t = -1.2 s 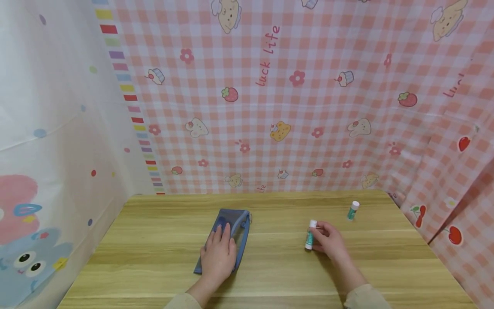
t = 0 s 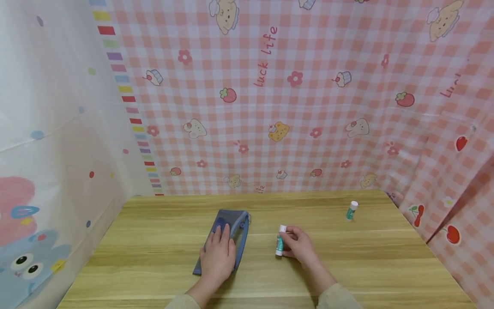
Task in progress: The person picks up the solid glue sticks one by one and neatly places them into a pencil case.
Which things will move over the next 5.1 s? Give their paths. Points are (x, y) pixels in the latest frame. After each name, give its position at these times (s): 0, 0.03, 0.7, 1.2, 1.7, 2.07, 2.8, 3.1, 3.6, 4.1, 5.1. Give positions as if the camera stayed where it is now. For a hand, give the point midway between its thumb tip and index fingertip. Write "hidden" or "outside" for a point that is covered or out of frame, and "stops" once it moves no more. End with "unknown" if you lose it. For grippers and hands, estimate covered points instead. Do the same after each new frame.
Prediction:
green and white glue stick: (281, 240) (279, 240) (261, 244) (251, 243) (245, 242) (244, 242) (237, 238) stops
right hand: (278, 229) (277, 229) (259, 232) (250, 231) (245, 230) (244, 229) (245, 230) (250, 230) (263, 229) (282, 224) (319, 221)

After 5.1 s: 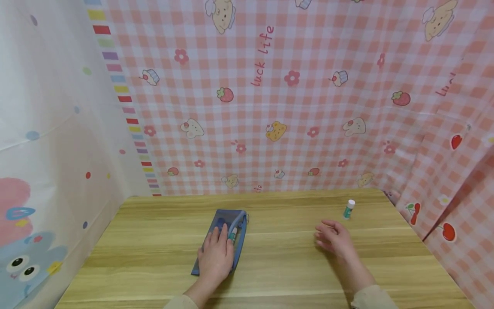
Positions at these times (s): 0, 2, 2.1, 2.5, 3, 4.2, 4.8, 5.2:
green and white glue stick: (349, 209) (349, 209) (349, 209) (349, 209) (348, 211) (317, 211) (297, 216) (283, 220)
right hand: (317, 220) (347, 203) (346, 203) (345, 203) (344, 205) (314, 204) (295, 208) (282, 211)

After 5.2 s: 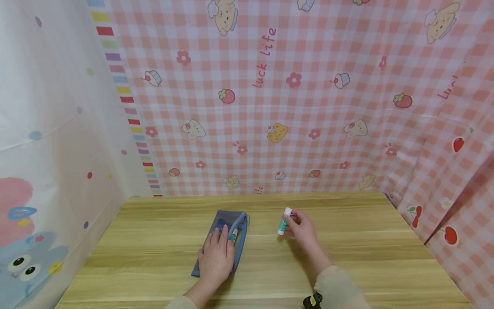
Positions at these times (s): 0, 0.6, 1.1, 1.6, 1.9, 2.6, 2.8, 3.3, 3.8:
green and white glue stick: (284, 221) (266, 229) (254, 234) (246, 238) (243, 240) (235, 239) stops
right hand: (282, 212) (265, 218) (253, 223) (245, 227) (242, 228) (242, 232) (243, 232) (254, 229) (272, 229)

